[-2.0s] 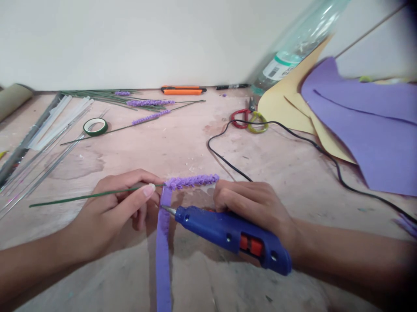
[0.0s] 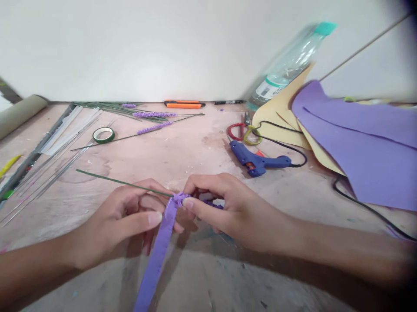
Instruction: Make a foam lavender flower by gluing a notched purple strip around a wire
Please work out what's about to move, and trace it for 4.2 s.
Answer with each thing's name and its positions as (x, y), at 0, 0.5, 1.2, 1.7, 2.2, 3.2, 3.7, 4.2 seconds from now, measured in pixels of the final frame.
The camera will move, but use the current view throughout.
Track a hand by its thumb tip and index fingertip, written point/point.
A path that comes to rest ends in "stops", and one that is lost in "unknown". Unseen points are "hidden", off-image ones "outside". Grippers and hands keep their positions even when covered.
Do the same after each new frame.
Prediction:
green wire with purple foam strip: (174, 199) (172, 204) (177, 200) (177, 205) (176, 210) (176, 212) (175, 213) (175, 218)
left hand: (171, 212)/(181, 216) (162, 192)/(164, 221) (179, 228)/(177, 235) (177, 241)/(183, 237) (176, 247)/(180, 237) (181, 227)/(178, 235) (177, 225)/(173, 227) (174, 215)/(172, 230)
right hand: (181, 200)/(187, 213) (179, 209)/(184, 219) (181, 194)/(179, 215) (179, 203)/(178, 216) (179, 210)/(180, 221) (178, 209)/(179, 220) (181, 213)/(184, 222) (183, 219)/(188, 227)

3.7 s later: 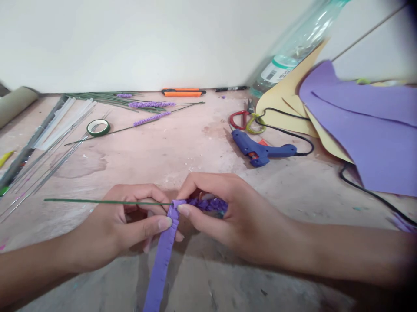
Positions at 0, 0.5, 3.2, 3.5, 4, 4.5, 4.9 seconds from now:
green wire with purple foam strip: (173, 206) (173, 212) (188, 202) (182, 199) (182, 203) (180, 210) (180, 208)
left hand: (175, 219)/(172, 220) (172, 208)/(170, 223) (121, 227)/(142, 198) (177, 213)/(182, 228) (185, 223)/(181, 247) (180, 207)/(185, 248) (181, 205)/(188, 235)
right hand: (180, 206)/(183, 215) (181, 212)/(187, 220) (197, 203)/(190, 211) (186, 200)/(183, 216) (187, 202)/(183, 213) (184, 210)/(186, 220) (188, 209)/(179, 206)

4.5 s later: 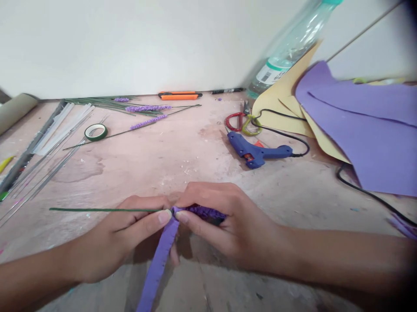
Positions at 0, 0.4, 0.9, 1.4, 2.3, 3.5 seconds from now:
left hand: (173, 209)/(178, 250) (174, 207)/(181, 238) (167, 210)/(186, 235) (169, 208)/(185, 233) (180, 206)/(184, 243) (165, 214)/(163, 227)
right hand: (177, 212)/(180, 222) (181, 212)/(172, 209) (181, 215)/(179, 223) (182, 207)/(173, 220) (182, 214)/(182, 223) (193, 207)/(179, 208)

